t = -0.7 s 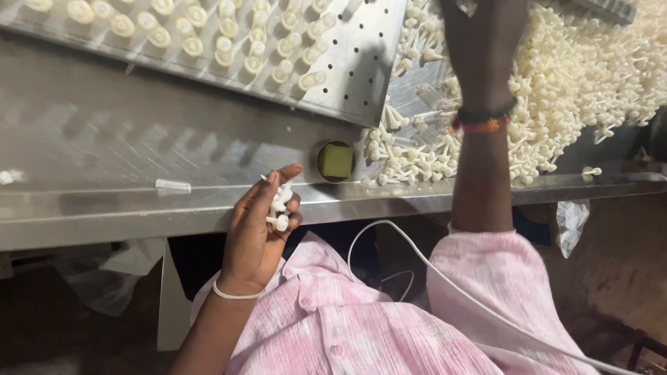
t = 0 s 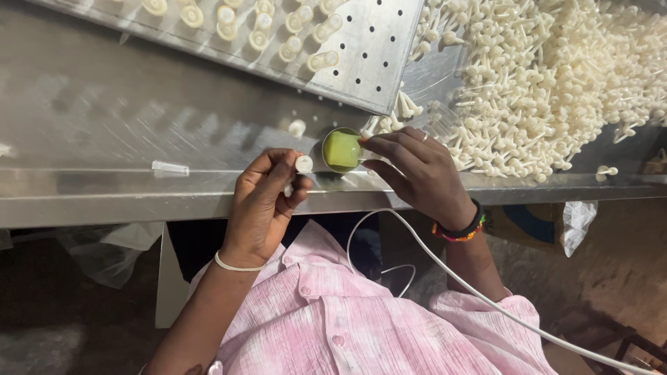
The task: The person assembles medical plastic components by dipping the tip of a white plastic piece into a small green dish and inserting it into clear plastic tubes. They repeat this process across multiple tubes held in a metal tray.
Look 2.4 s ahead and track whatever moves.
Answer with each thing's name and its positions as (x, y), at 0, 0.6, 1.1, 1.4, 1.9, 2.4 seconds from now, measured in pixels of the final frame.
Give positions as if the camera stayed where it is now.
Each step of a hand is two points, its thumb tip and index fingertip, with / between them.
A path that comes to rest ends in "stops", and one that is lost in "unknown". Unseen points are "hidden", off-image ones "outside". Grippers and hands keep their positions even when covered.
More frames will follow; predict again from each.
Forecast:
bunch of white plastic pieces: (289, 190) (251, 180) (211, 169) (124, 136) (221, 172) (282, 193)
white plastic spike piece: (297, 128) (297, 128) (297, 128) (156, 120) (240, 143) (302, 154)
white plastic spike piece: (303, 165) (329, 167) hidden hidden hidden hidden
clear plastic tube: (370, 154) (345, 166) hidden hidden hidden hidden
left hand: (288, 159)/(298, 156) (311, 173)/(321, 163) (242, 146)/(237, 134) (171, 129)/(134, 102) (234, 132)/(241, 133) (293, 154)/(303, 147)
right hand: (368, 167)/(365, 142) (355, 170)/(359, 159) (425, 23)/(430, 7) unknown

